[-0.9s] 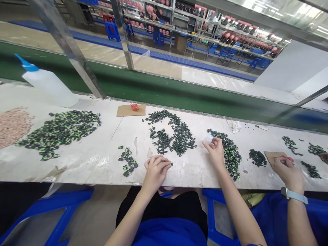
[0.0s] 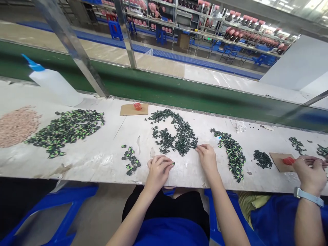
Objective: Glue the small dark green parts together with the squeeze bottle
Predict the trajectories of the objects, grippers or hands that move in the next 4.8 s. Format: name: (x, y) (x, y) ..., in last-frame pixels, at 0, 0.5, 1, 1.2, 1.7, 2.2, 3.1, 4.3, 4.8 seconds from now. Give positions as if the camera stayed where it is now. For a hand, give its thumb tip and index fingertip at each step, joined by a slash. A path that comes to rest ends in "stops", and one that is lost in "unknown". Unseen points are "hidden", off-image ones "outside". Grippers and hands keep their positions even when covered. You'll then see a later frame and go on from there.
small black and bright green part: (174, 164) (174, 163) (173, 162) (172, 161) (174, 163) (176, 166) (181, 172) hidden (218, 155)
tiny dark green piece: (196, 146) (199, 145) (201, 145) (200, 146) (180, 163) (177, 166) (183, 170) hidden hidden
small bunch of black and green parts: (131, 161) (131, 161) (131, 161) (131, 161) (131, 161) (131, 161) (131, 161) (129, 153) (149, 157)
left hand: (171, 163)/(174, 165) (171, 163)/(174, 163) (170, 162)/(173, 162) (169, 162)/(172, 156) (171, 163)/(174, 162) (171, 166)/(177, 164) (175, 169)/(183, 169) (143, 154)/(135, 144) (163, 156)/(162, 145)
right hand: (197, 147)/(194, 148) (200, 145)/(197, 147) (201, 147)/(197, 145) (203, 149)/(197, 147) (183, 161)/(181, 161) (177, 167)/(176, 166) (182, 172)/(183, 168) unknown

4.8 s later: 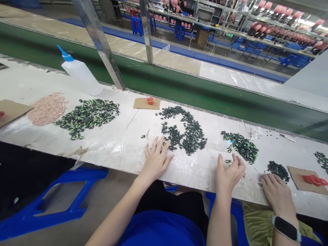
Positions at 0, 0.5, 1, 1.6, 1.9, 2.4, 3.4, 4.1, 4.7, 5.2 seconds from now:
small squeeze bottle with blue tip: (223, 146) (225, 148) (227, 152) (216, 169) (209, 171) (204, 171) (204, 170) (221, 154) (213, 154) (213, 154)
small black and bright green part: hidden hidden hidden (184, 168) (185, 166) (186, 166) (186, 166) (186, 166) (186, 167) (180, 160)
tiny dark green piece: hidden hidden hidden hidden hidden hidden hidden hidden (193, 155) (185, 156)
left hand: (170, 153)/(170, 142) (165, 144)/(167, 146) (158, 142)/(166, 143) (177, 167)/(186, 166) (182, 167)/(184, 164) (183, 167)/(185, 165) (183, 167)/(185, 165) (183, 167)/(185, 163) (184, 167)/(185, 167) (177, 161)/(180, 161)

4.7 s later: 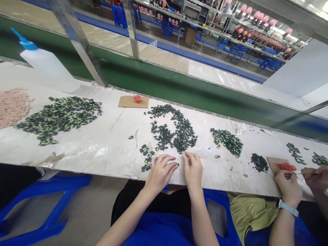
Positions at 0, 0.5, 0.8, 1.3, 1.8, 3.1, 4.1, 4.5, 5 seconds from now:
small squeeze bottle with blue tip: (204, 150) (204, 150) (204, 150) (204, 150) (204, 150) (204, 150) (203, 154) (205, 163) (198, 165)
small black and bright green part: (177, 165) (172, 158) (171, 160) (175, 161) (180, 164) (212, 163) (217, 160) stops
tiny dark green piece: (184, 152) (177, 155) (172, 158) (176, 160) (181, 163) hidden hidden hidden hidden
left hand: (176, 165)/(177, 165) (168, 160)/(172, 159) (167, 160)/(171, 160) (170, 161)/(175, 162) (176, 162)/(181, 163) (160, 155)/(161, 147) (160, 150)/(164, 154) (174, 161)/(178, 166) (174, 163)/(175, 161)
right hand: (186, 156)/(183, 155) (178, 156)/(176, 155) (173, 159)/(172, 158) (177, 162)/(177, 161) (182, 167)/(181, 162) (214, 164)/(214, 162) (195, 156)/(201, 153) (202, 162)/(203, 160) (195, 163)/(195, 167)

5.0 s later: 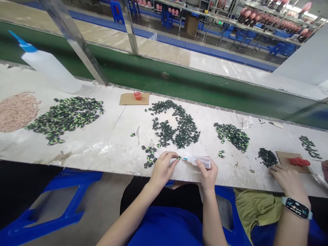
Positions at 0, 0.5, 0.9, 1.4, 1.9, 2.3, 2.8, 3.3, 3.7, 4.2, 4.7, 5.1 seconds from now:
small squeeze bottle with blue tip: (200, 161) (198, 160) (198, 160) (198, 160) (199, 161) (209, 150) stops
small black and bright green part: (179, 158) (179, 158) (179, 158) (180, 158) (179, 158) (179, 158) (178, 159) (172, 159) (173, 160) (173, 164) (176, 166) (178, 165)
tiny dark green piece: hidden hidden hidden hidden hidden hidden hidden (186, 146) (177, 160) (175, 163) (177, 166) (180, 165)
left hand: (176, 159)/(178, 157) (177, 158)/(178, 158) (177, 159)/(178, 158) (177, 159)/(178, 158) (177, 159)/(178, 158) (177, 159)/(178, 154) (177, 158)/(178, 159) (167, 160)/(169, 159) (168, 161)/(172, 160) (170, 164)/(174, 163) (171, 165)/(177, 167) (175, 165)/(179, 164)
right hand: (197, 160)/(198, 163) (195, 158)/(196, 162) (196, 158)/(197, 163) (197, 157)/(198, 163) (199, 157)/(201, 164) (203, 152)/(215, 153) (188, 153)/(188, 153) (185, 147)/(185, 150) (178, 162)/(176, 160) (176, 166)/(177, 165) (177, 168)/(183, 163) (180, 168)/(183, 159)

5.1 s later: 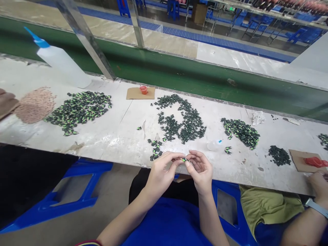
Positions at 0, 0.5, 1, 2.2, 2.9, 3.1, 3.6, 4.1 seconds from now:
small squeeze bottle with blue tip: (213, 145) (213, 145) (213, 145) (213, 145) (215, 153) (219, 155) (205, 158) (202, 158)
small black and bright green part: (183, 159) (184, 160) (185, 158) hidden (234, 156) stops
small black and bright green part: hidden hidden hidden hidden (160, 139) (180, 152) (184, 154) (184, 154)
left hand: (180, 159)/(184, 158) (181, 160)/(184, 158) (180, 159)/(184, 150) (143, 139)/(145, 137) (157, 142)/(161, 144) (178, 151)/(180, 153) (182, 154)/(184, 153) (182, 153)/(184, 153)
right hand: (186, 162)/(189, 153) (186, 161)/(191, 154) (186, 160)/(191, 155) (213, 151)/(222, 147) (213, 155)/(213, 151) (216, 155)/(216, 151) (202, 155)/(200, 159) (199, 155)/(197, 159)

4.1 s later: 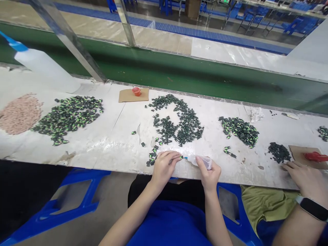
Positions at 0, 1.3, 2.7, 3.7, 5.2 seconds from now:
small squeeze bottle with blue tip: (200, 161) (216, 152) stops
small black and bright green part: (181, 157) (181, 157) (175, 154) (175, 156) (189, 171)
tiny dark green piece: hidden hidden (178, 143) (177, 154) (191, 170)
left hand: (179, 156)/(181, 156) (179, 157)/(182, 156) (172, 155)/(176, 153) (172, 155)/(176, 156) (184, 173)/(194, 170)
right hand: (196, 158)/(196, 162) (212, 152)/(218, 149) (182, 144)/(178, 145) (177, 156)/(178, 155) (188, 172)/(190, 166)

